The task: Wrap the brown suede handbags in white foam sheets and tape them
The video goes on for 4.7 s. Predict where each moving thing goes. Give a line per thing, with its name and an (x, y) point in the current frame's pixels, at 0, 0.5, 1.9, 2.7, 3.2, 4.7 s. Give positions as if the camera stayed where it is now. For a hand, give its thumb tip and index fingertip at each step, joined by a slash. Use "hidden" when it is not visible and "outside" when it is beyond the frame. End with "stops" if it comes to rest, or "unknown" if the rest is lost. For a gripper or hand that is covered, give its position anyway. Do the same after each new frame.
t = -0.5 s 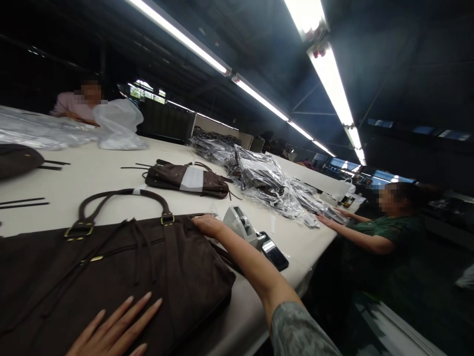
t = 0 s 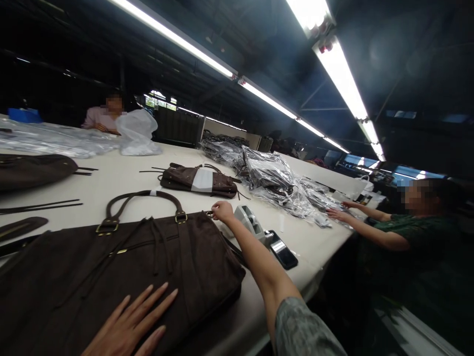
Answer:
brown suede handbag: (137, 277) (139, 280) (133, 287) (126, 306) (116, 304) (140, 305)
right hand: (212, 210)/(210, 211) (230, 266)/(224, 265) (153, 243)/(146, 243) (146, 253)/(139, 259) (144, 256)/(137, 260) outside/(7, 243)

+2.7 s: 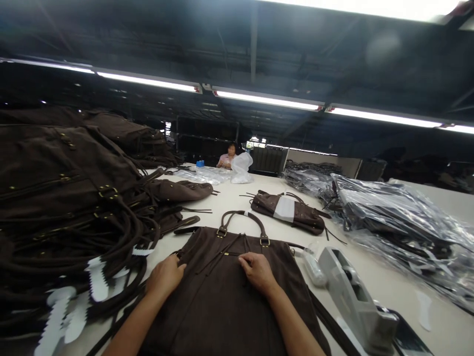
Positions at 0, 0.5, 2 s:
right hand: (241, 259)/(236, 263) (239, 261)/(235, 263) (185, 238)/(191, 226)

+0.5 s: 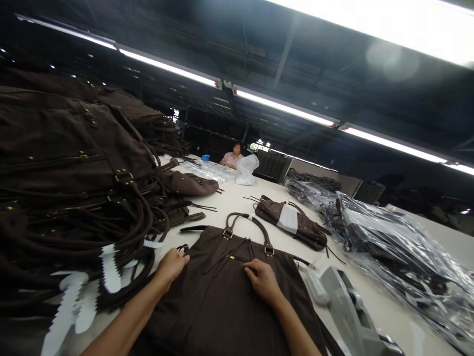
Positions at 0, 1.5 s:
brown suede handbag: (226, 297) (238, 311)
right hand: (246, 269)/(241, 269) (192, 235)/(199, 224)

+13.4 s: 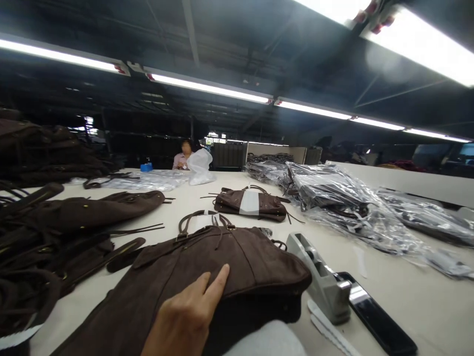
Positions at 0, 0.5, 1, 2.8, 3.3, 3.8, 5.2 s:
brown suede handbag: (200, 287) (168, 342) outside hidden hidden hidden outside
white foam sheet: hidden hidden outside (209, 213) (202, 258) (202, 269) outside
left hand: (181, 311)/(227, 265) (181, 325)/(219, 284) outside/(219, 312) unknown

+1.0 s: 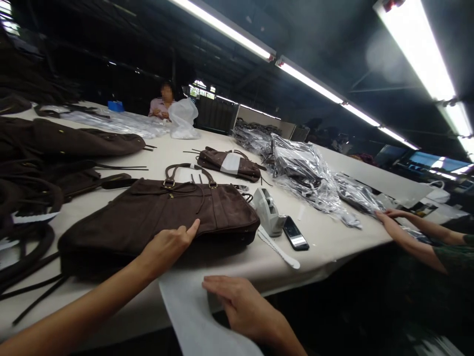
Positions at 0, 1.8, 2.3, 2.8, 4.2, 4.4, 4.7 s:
brown suede handbag: (163, 222) hidden hidden hidden (151, 225) stops
white foam sheet: (196, 316) (192, 165) (185, 195) (184, 203) (177, 270) (176, 228) (179, 236)
right hand: (221, 301)/(196, 288) (198, 161)/(198, 163) (195, 201)/(194, 199) (196, 215)/(188, 211) (179, 260)/(175, 256) (188, 213)/(194, 217) (189, 217)/(196, 223)

